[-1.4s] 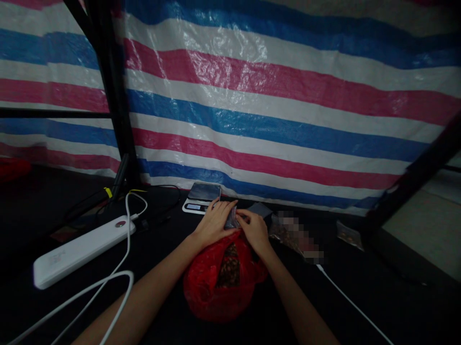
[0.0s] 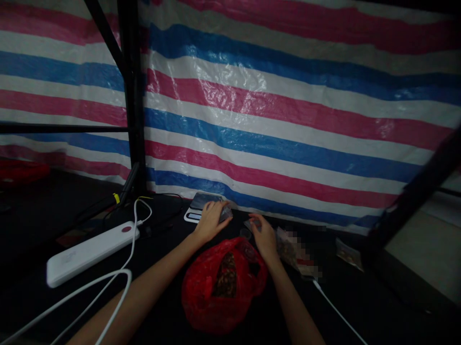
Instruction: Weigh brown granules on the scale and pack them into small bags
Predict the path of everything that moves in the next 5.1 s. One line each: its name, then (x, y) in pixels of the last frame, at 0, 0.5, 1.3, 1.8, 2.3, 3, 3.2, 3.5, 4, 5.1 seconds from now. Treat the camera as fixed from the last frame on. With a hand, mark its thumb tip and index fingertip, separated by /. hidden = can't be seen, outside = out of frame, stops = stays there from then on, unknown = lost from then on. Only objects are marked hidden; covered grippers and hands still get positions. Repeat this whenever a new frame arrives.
small clear zip bag: (225, 212) (187, 191) (183, 202) (185, 201) (190, 207) (225, 222) (230, 226) (230, 228) (217, 200) (202, 202)
small clear plastic cup: (246, 233) (246, 233) (246, 233) (246, 233) (259, 238) (252, 221) (248, 223) (242, 225) (249, 231) (243, 269)
red plastic bag of brown granules: (222, 286) (222, 286) (222, 286) (222, 286) (222, 286) (222, 286) (222, 286) (222, 286) (222, 286) (225, 267)
left hand: (230, 217)/(229, 203) (194, 194)/(191, 184) (187, 201)/(183, 190) (188, 202)/(185, 192) (195, 209)/(193, 197) (232, 228)/(232, 211) (238, 233)/(237, 215) (238, 236)/(237, 217) (222, 206)/(224, 192) (208, 227)/(212, 231)
right hand: (251, 224)/(248, 217) (246, 226)/(240, 211) (221, 233)/(210, 222) (245, 225)/(238, 209) (253, 242)/(253, 225) (248, 227)/(250, 215) (250, 229)/(244, 215) (244, 226)/(234, 220) (251, 237)/(245, 224) (250, 276)/(247, 266)

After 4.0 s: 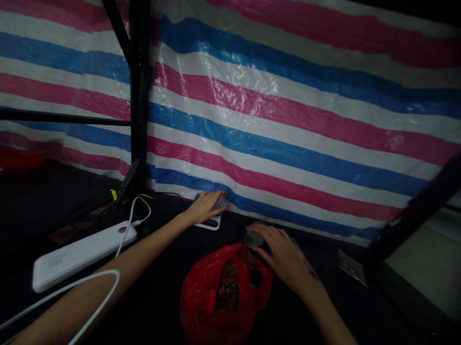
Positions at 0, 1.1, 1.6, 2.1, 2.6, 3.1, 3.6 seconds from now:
small clear zip bag: (220, 203) (205, 204) stops
small clear plastic cup: (254, 238) (244, 277) (243, 277) (242, 278) (241, 278) hidden hidden
red plastic bag of brown granules: (223, 292) (227, 275) (229, 267) (225, 261) (227, 279) (231, 276) (230, 271)
left hand: (225, 210)/(228, 195) (210, 230)/(214, 235) (219, 236)/(223, 241) (215, 229)/(216, 229) (218, 256)/(226, 245) (221, 243)/(226, 244) (217, 239)/(219, 234)
right hand: (256, 245)/(250, 230) (252, 286)/(250, 275) (247, 258)/(240, 250) (241, 259)/(232, 246) (241, 281)/(243, 270) (248, 267)/(244, 258) (243, 263)/(235, 252)

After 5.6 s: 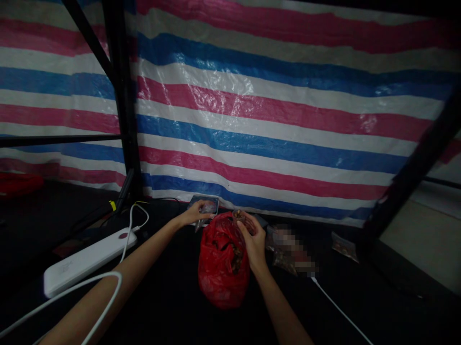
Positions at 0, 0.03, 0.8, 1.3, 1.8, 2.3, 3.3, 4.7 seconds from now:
small clear zip bag: (205, 211) (206, 212) (214, 229) (212, 234) (210, 234) (211, 235) (214, 207) (202, 207)
small clear plastic cup: (244, 221) (244, 222) (230, 226) (226, 230) (225, 228) (225, 230) (248, 221) (221, 251)
red plastic bag of brown granules: (224, 261) (224, 261) (224, 261) (224, 261) (224, 261) (224, 261) (224, 261) (211, 258)
right hand: (240, 222)/(241, 213) (240, 222)/(241, 213) (231, 229)/(227, 215) (233, 235)/(222, 224) (233, 235)/(221, 223) (230, 235)/(221, 222) (248, 221)/(246, 209) (228, 253)/(213, 248)

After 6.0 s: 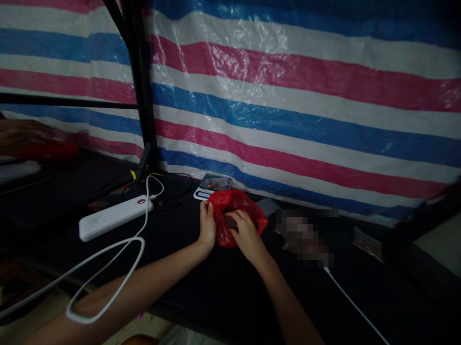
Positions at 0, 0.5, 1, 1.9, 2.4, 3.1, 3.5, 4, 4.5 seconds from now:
small clear zip bag: (215, 183) (215, 183) (215, 183) (233, 186) (233, 207) (224, 185) (219, 180) (213, 182) (213, 182)
small clear plastic cup: (231, 221) (234, 218) (249, 205) (258, 199) (245, 205) (249, 202) (241, 207) (242, 214) (233, 222)
red plastic bag of brown granules: (232, 218) (235, 219) (226, 227) (226, 227) (226, 227) (226, 227) (226, 227) (227, 227) (228, 230)
left hand: (212, 203)/(213, 206) (215, 209)/(215, 207) (184, 194)/(183, 188) (240, 195)/(242, 182) (242, 219)/(245, 203) (231, 192)/(232, 181) (225, 181)/(221, 170) (219, 223)/(217, 200) (215, 225)/(214, 220)
right hand: (233, 229)/(224, 216) (230, 224)/(227, 211) (244, 207)/(247, 197) (254, 204)/(259, 191) (251, 210)/(243, 196) (252, 209)/(248, 193) (242, 212)/(239, 198) (244, 219)/(238, 207) (235, 227)/(225, 222)

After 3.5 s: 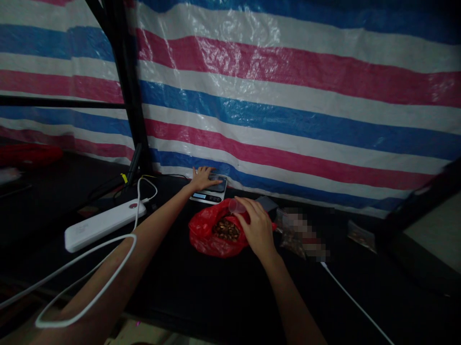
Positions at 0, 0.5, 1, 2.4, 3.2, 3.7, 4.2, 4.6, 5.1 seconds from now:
small clear zip bag: (214, 180) (208, 182) (208, 182) (208, 182) (213, 181) (210, 180) (218, 186) (224, 200) (224, 204)
small clear plastic cup: (237, 207) (239, 215) (229, 223) (225, 218) (235, 206) (235, 205) (250, 198) (245, 200) (241, 202)
left hand: (220, 180)/(216, 169) (215, 225)/(212, 202) (212, 227)/(210, 221) (207, 194)/(204, 185) (218, 183)/(217, 173) (218, 185)/(216, 179) (223, 189)/(226, 182) (232, 207)/(235, 194) (233, 213)/(236, 197)
right hand: (239, 213)/(235, 198) (241, 219)/(235, 208) (232, 228)/(221, 223) (222, 225)/(221, 211) (233, 209)/(234, 197) (233, 208)/(235, 196) (247, 203)/(251, 190) (247, 205)/(250, 193) (243, 208)/(245, 193)

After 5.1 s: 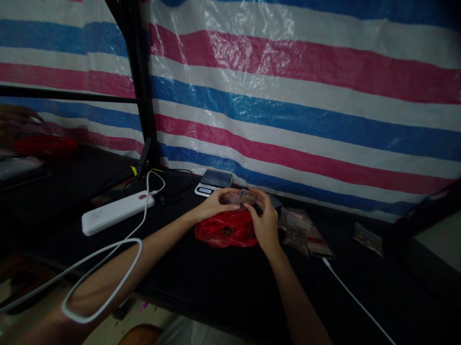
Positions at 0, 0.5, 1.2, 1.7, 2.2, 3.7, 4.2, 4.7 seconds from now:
small clear zip bag: (230, 198) (230, 198) (220, 174) stops
small clear plastic cup: (247, 197) (247, 197) (262, 194) (242, 201) (234, 219) (230, 207) (256, 197) (252, 196)
red plastic bag of brown granules: (226, 228) (226, 228) (226, 228) (226, 228) (228, 221) hidden (245, 230) (239, 226)
left hand: (239, 208)/(242, 193) (240, 209)/(242, 194) (227, 178)/(225, 167) (222, 218)/(218, 185) (211, 205)/(215, 203) unknown
right hand: (248, 203)/(251, 188) (251, 202)/(249, 187) (262, 197)/(270, 185) (244, 208)/(240, 195) (239, 227)/(230, 214) (233, 214)/(232, 203) (262, 201)/(257, 189) (258, 200)/(255, 191)

